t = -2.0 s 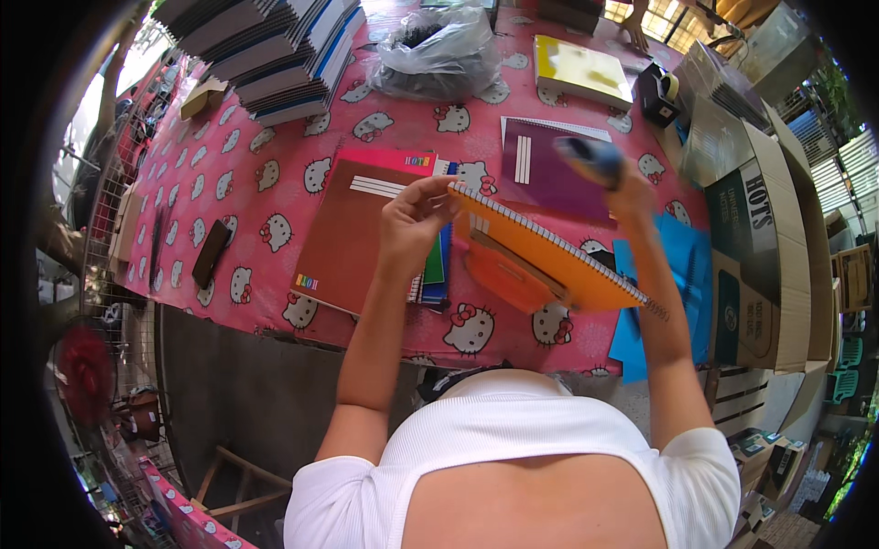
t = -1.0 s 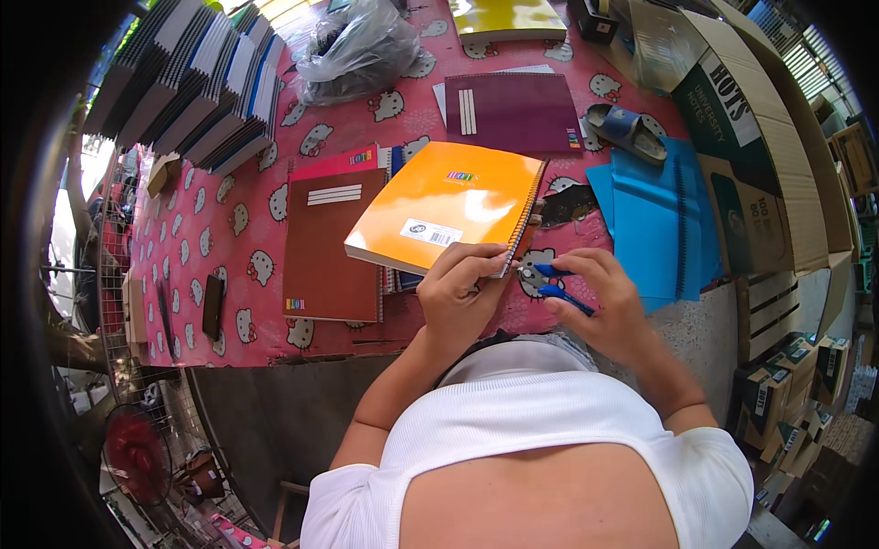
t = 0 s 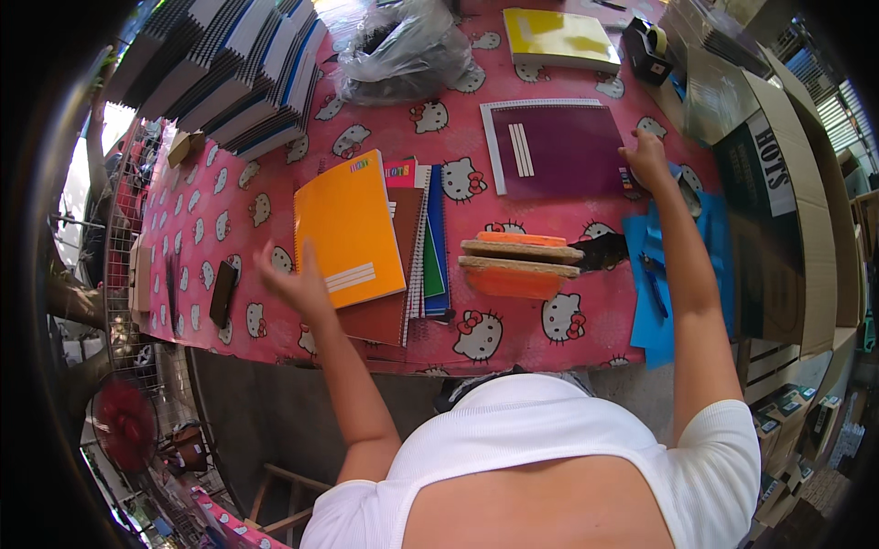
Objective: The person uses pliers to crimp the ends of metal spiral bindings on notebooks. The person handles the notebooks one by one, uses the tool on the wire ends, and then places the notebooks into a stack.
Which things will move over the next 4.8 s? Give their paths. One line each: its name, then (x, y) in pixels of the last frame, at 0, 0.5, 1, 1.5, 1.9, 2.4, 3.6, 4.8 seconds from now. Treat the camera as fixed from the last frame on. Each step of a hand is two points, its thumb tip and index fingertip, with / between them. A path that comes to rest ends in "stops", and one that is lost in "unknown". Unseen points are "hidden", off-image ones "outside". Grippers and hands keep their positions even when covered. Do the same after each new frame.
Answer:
purple notebook: (556, 148) (537, 163) (545, 120) (538, 210) (515, 242) (521, 251) (518, 260) (507, 259)
black spiral wire coil: hidden hidden hidden hidden hidden (719, 246) (642, 310) (637, 322)
left hand: (301, 243)/(271, 245) (490, 127)/(481, 132) (477, 100)/(467, 84) (445, 226)/(428, 201) (577, 287)/(599, 219) (607, 293)/(609, 276) (599, 298)/(596, 283) (597, 310)/(596, 292)
right hand: (618, 146)/(631, 131) (578, 144)/(596, 132) (598, 147)/(604, 123) (594, 262)/(604, 236) (561, 287)/(563, 274) (712, 234)/(719, 231) (635, 313)/(643, 293) (614, 309)/(613, 292)

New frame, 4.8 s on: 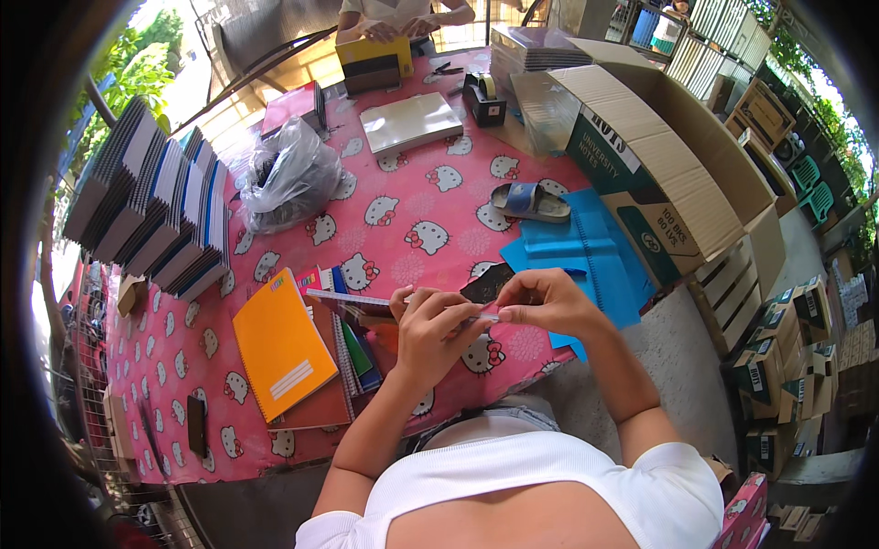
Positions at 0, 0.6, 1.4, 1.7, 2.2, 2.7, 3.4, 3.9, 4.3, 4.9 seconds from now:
purple notebook: (396, 310) (395, 304) (403, 305) (402, 306) (395, 317) (406, 314) (420, 308) (432, 310) (437, 304) (439, 306)
blue slipper: (530, 202) (530, 202) (530, 202) (530, 202) (530, 202) (520, 187) (481, 266) (491, 230) (414, 264) (400, 257)
black spiral wire coil: (529, 318) (575, 300) (574, 321) (558, 306) (545, 318) (545, 321) (529, 303) (510, 297) (492, 286) (466, 289)
left hand: (486, 322)/(477, 308) (489, 312)/(478, 300) (474, 306)/(464, 293) (474, 306)/(464, 294) (463, 316)/(456, 290) (468, 319)/(449, 302) (460, 317)/(443, 292) (421, 307)/(395, 292) (409, 304)/(369, 289) (374, 299)/(339, 283)
right hand: (501, 317)/(497, 305) (509, 310)/(509, 298) (514, 304)/(512, 285) (516, 306)/(512, 292) (496, 311)/(498, 300) (530, 209)/(538, 190) (508, 273)/(491, 245) (480, 285)/(456, 253) (451, 280)/(422, 249) (420, 286)/(388, 261)

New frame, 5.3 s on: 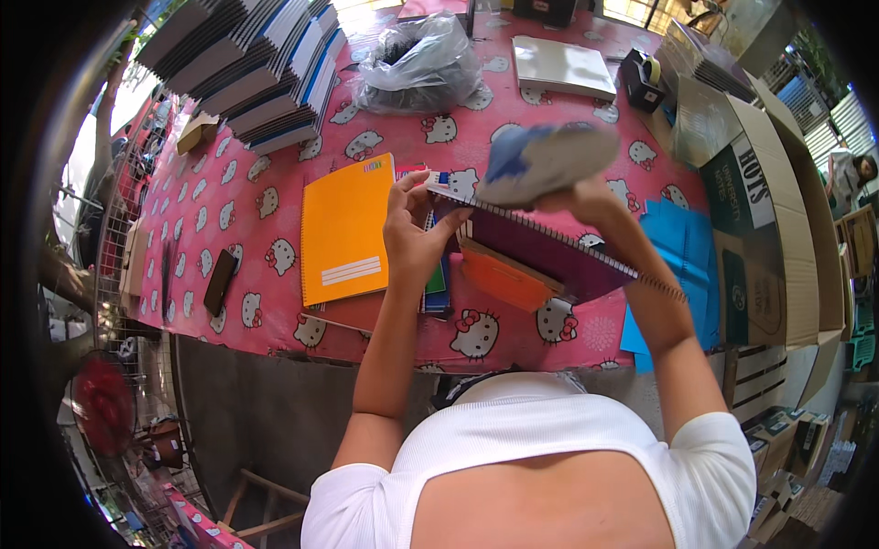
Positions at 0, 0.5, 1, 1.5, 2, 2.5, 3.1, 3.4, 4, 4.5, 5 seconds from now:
orange spiral notebook: (346, 229) (346, 229) (346, 229) (346, 229) (346, 229) (346, 229) (345, 214) (345, 210) (376, 165) (417, 235) (425, 361)
purple notebook: (536, 247) (534, 249) (543, 242) (497, 230) (502, 244) (510, 214) (358, 261) (400, 256) (404, 254) (402, 320) (409, 376)
stack of assorted notebooks: (393, 264) (393, 264) (393, 264) (393, 264) (393, 264) (393, 264) (393, 264) (393, 264) (363, 274) (398, 247) (393, 377)
blue-handled pliers: hidden hidden hidden (645, 280) (589, 352) (638, 286) (643, 302) stops
blue slipper: (547, 163) (520, 165) (591, 181) (603, 189) stops
orange wooden notebook holder: (508, 276) (508, 276) (508, 276) (508, 276) (508, 276) (508, 276) (508, 227) (504, 210) stops
black spiral wire coil: (566, 242) (555, 241) (558, 222) (577, 255) (556, 265) (514, 197) (421, 266) (460, 272) (469, 268) hidden hidden
left hand: (468, 207)/(431, 169) (446, 206)/(438, 182) (454, 192)/(450, 180) (540, 346)/(555, 344) (534, 329)/(547, 316) (436, 213)/(421, 201) (420, 146)/(400, 100) (328, 211)/(303, 212) (359, 193)/(374, 206) (342, 299)/(353, 235) (374, 346)/(425, 225)
right hand: (535, 202)/(520, 150) (516, 203)/(495, 166) (603, 207)/(607, 183) (641, 290)/(655, 273) (578, 366)/(589, 331) (624, 293)/(635, 277) (544, 206)/(545, 187) (452, 245)/(480, 236) (426, 226)/(470, 235) (444, 328)/(515, 302) (426, 420)/(543, 423)

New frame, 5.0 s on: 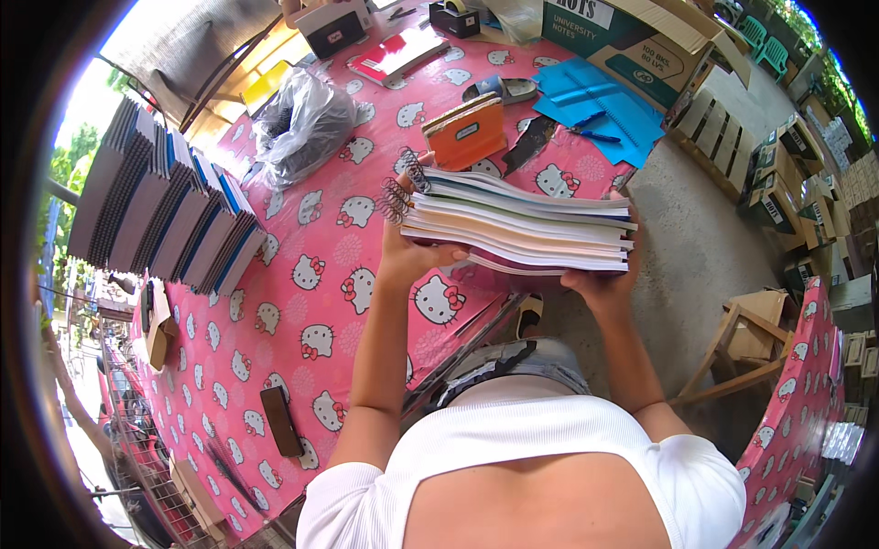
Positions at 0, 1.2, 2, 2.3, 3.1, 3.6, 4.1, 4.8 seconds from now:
orange spiral notebook: (514, 248) (497, 233) (512, 254) (507, 263) hidden hidden hidden (332, 318)
purple notebook: (515, 269) (501, 257) (513, 266) (506, 273) (371, 281) (370, 292) stops
stack of assorted notebooks: (515, 217) (495, 199) (503, 223) (502, 233) (379, 286) (379, 295) stops
left hand: (472, 261)/(426, 163) (387, 171)/(370, 143) (461, 272)/(439, 209) (472, 283)/(429, 190) (333, 283)/(336, 281) (327, 266)/(290, 277) (322, 341)/(314, 333) (232, 461)/(226, 461)
right hand: (560, 288)/(624, 204) (552, 275)/(600, 204) (548, 283)/(585, 223) (542, 301)/(575, 234) (399, 275)/(413, 256) (595, 108)/(610, 105) (513, 82)/(512, 76) (367, 390)/(355, 385)

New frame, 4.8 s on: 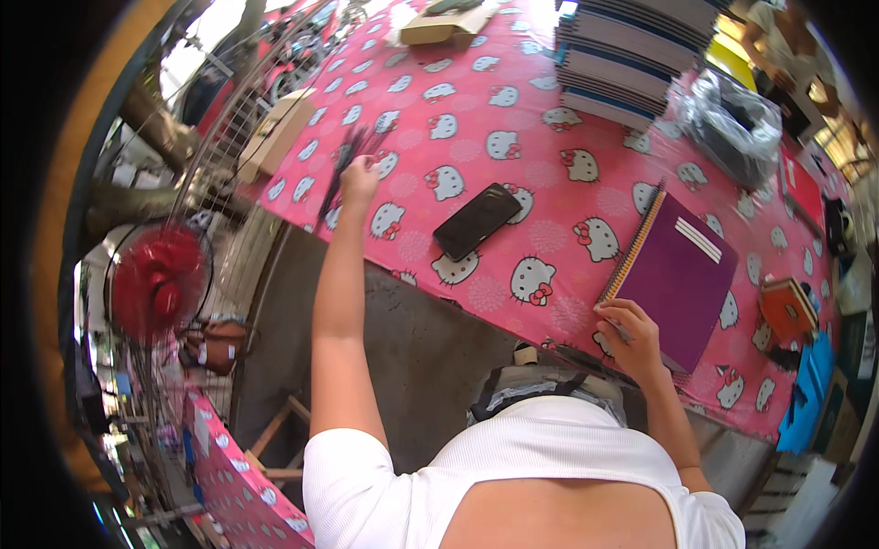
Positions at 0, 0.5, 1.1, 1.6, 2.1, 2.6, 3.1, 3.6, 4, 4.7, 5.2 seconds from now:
blue-handled pliers: (795, 404) (795, 404) (795, 404) (795, 404) (795, 404) (795, 404) (795, 404) (795, 404) (795, 404) (751, 370) (695, 362)
black spiral wire coil: (376, 140) (395, 140) (528, 110) (607, 157) (869, 320) (857, 236) (826, 227) (861, 313) hidden hidden hidden
left hand: (376, 163)/(368, 155) (379, 162)/(374, 145) (500, 123)/(494, 123) (571, 163)/(557, 164) (771, 289)/(777, 262) unknown
right hand: (602, 323)/(604, 310) (674, 343)/(677, 337) (738, 375)/(744, 370) (703, 390)/(727, 353) (794, 307)/(788, 280) (840, 231)/(841, 223) (817, 217)/(816, 193) (724, 376)/(737, 342) (774, 371)/(796, 355) (752, 381)/(759, 363) (687, 374)/(697, 352)

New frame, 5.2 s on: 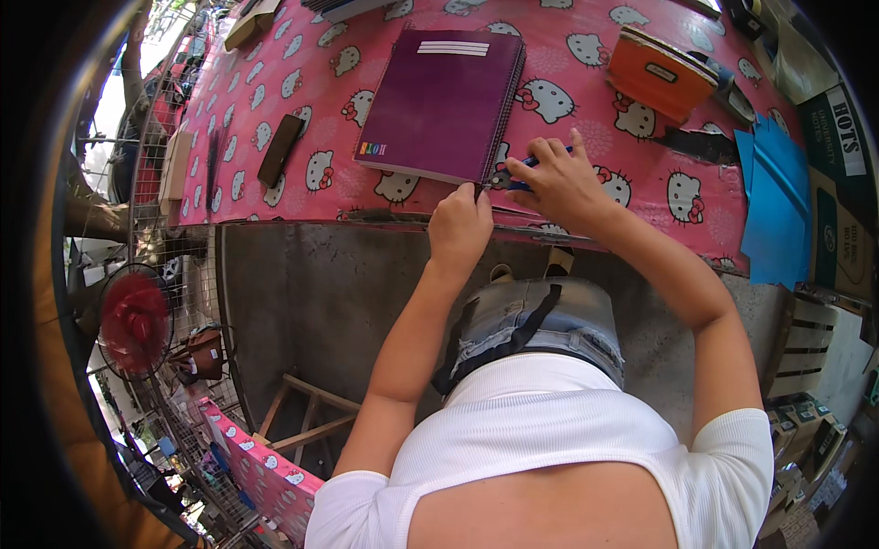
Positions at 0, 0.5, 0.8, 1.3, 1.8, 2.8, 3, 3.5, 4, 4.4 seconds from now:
right hand: (513, 191)/(512, 160) (506, 195)/(534, 169) (508, 193)/(532, 160) (513, 191)/(535, 151) (512, 195)/(540, 176) (515, 189)/(536, 160) (516, 200)/(539, 176) (519, 196)/(535, 164) (516, 201)/(539, 177) (518, 192)/(532, 159)

